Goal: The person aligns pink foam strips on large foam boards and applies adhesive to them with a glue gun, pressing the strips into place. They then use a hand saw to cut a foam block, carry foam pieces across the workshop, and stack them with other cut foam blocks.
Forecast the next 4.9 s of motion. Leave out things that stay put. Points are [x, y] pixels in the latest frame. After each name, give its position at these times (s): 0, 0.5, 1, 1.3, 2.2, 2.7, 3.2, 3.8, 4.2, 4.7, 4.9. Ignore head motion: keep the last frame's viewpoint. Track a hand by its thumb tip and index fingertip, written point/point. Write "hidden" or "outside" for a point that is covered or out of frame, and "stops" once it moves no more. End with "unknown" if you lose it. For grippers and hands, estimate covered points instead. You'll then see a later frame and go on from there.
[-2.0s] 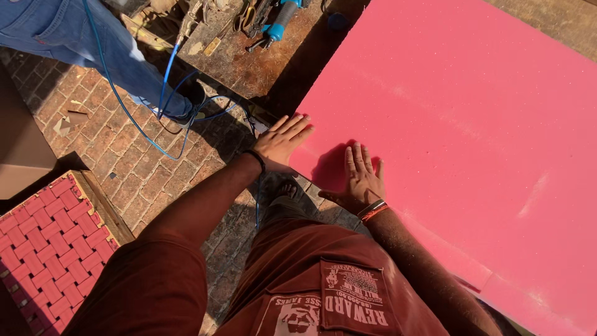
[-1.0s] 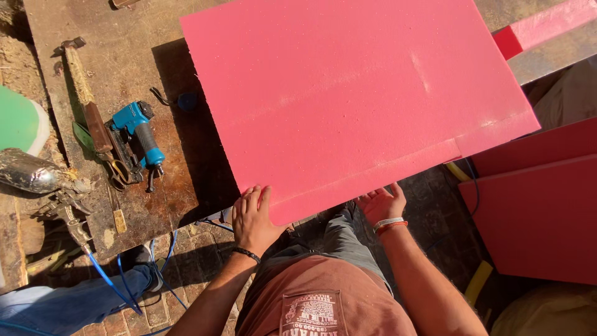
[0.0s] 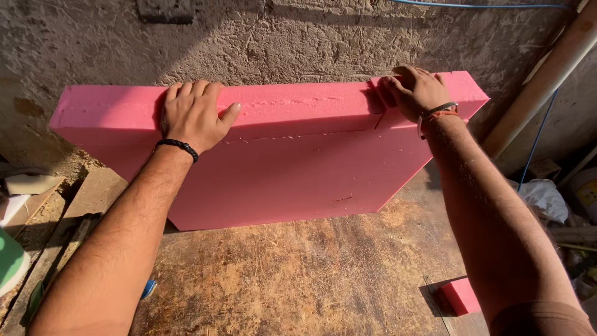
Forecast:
large pink foam board with glued edge strips: [275, 154] [271, 142] [262, 146] [299, 140] [288, 205] [286, 335] stops
left hand: [238, 106]/[219, 88] [318, 78]/[297, 73] [324, 79]/[300, 68] [264, 79]/[240, 57] [235, 217]/[196, 185] outside outside outside outside outside outside
right hand: [388, 80]/[395, 73] [375, 73]/[386, 67] [408, 69]/[424, 60] [408, 69]/[415, 64] unknown

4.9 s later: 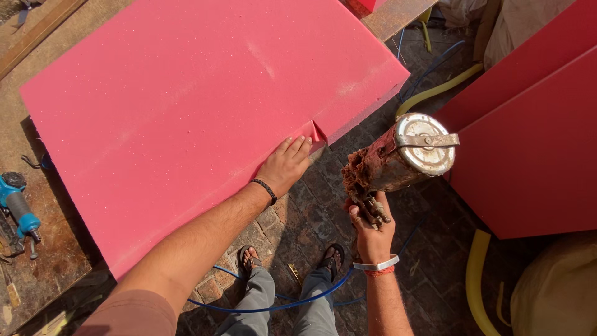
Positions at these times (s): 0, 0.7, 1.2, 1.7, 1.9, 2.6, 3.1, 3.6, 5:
metal glue spray gun: [392, 163] [379, 147] [371, 151] [384, 156] [366, 149] [6, 162] outside outside outside
dark blue air hose: [280, 307] [277, 293] [283, 299] [280, 301] [267, 303] outside outside outside [19, 311]
left hand: [294, 164]/[303, 154] [301, 157]/[295, 163] [298, 165]/[296, 170] [307, 165]/[308, 164] [283, 191]/[292, 179] [29, 273]/[3, 272] outside outside [48, 269]/[72, 274]
right hand: [352, 205]/[368, 181] [345, 190]/[355, 172] [343, 192]/[358, 172] [347, 196]/[362, 176] [333, 193]/[350, 167] [83, 214]/[82, 178] outside outside outside

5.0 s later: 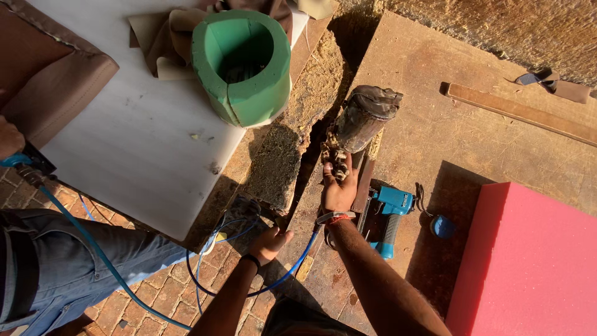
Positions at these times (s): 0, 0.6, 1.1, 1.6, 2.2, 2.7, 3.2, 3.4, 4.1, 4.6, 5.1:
large pink foam board with glued edge strips: [532, 271] [532, 271] [532, 271] [532, 271] outside outside outside outside outside outside outside
metal glue spray gun: [356, 126] [314, 123] [321, 129] [312, 147] [312, 147] [312, 147] hidden hidden hidden hidden hidden
dark blue air hose: [280, 280] [256, 273] [251, 275] [203, 296] hidden hidden hidden hidden hidden hidden hidden
left hand: [289, 229]/[282, 234] [259, 286]/[257, 278] [262, 290]/[259, 280] [315, 277]/[315, 267] outside/[424, 321] outside outside outside outside outside outside
right hand: [328, 167]/[351, 151] [299, 150]/[327, 139] [297, 169]/[327, 148] [339, 288]/[342, 274] outside outside outside outside outside outside outside

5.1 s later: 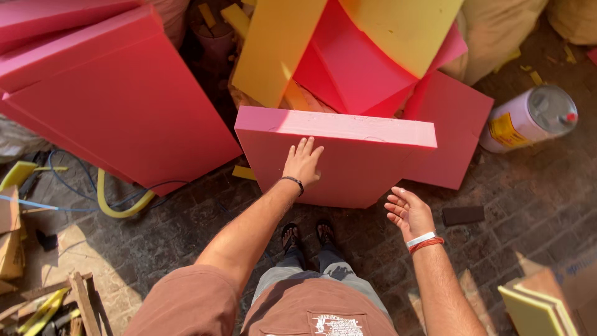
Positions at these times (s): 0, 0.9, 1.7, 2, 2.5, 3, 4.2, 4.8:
large pink foam board with glued edge strips: [331, 159] [279, 153] stops
large plain pink foam board: [126, 112] [126, 112] [126, 112] [126, 112] [126, 112] [126, 112] [138, 144] outside
long pink foam strip: [79, 49] [79, 49] [82, 52] [67, 45] outside outside outside hidden
left hand: [314, 175]/[317, 150] [94, 243]/[85, 240] [79, 188]/[77, 187] [90, 179]/[89, 178] [103, 182]/[102, 184] [108, 187]/[107, 189] [121, 188]/[116, 185] outside
right hand: [402, 188]/[393, 190] [127, 155]/[132, 158] [129, 74]/[107, 42] [120, 65]/[93, 31] [83, 20]/outside [83, 13]/outside [107, 130]/[97, 107] outside

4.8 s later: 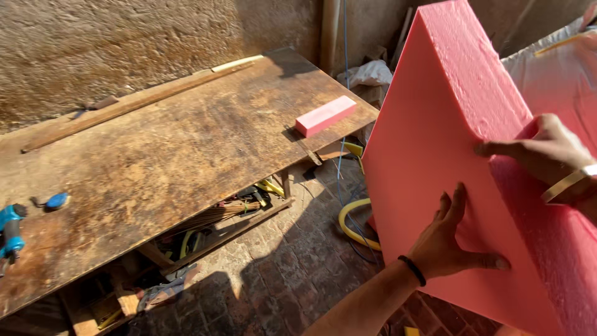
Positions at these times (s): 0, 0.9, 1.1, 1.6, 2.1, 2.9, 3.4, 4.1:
large plain pink foam board: [466, 177] [177, 183] [161, 193] [199, 180] [204, 172] [219, 187] stops
left hand: [502, 267]/[446, 184] [93, 292]/[109, 269] [66, 309]/[73, 288] [109, 251]/[105, 259] [85, 281]/[95, 292] outside [105, 240]/[111, 237] [291, 202]/[295, 203]
right hand: [477, 145]/[494, 148] [205, 191]/[209, 184] [240, 157]/[252, 141] [269, 150]/[283, 148] [135, 231]/[133, 210] [70, 258]/[76, 237] [114, 245]/[121, 228] [346, 225]/[349, 223]

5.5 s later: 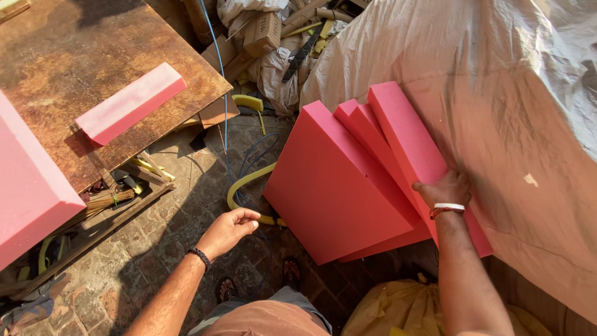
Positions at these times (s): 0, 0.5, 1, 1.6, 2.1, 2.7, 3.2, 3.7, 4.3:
long pink foam strip: [427, 168] [90, 218] outside outside stops
left hand: [255, 223]/[257, 218] [172, 252]/[174, 243] outside outside outside outside outside outside outside
right hand: [411, 188]/[447, 170] [167, 230]/[167, 182] outside outside outside outside outside outside outside

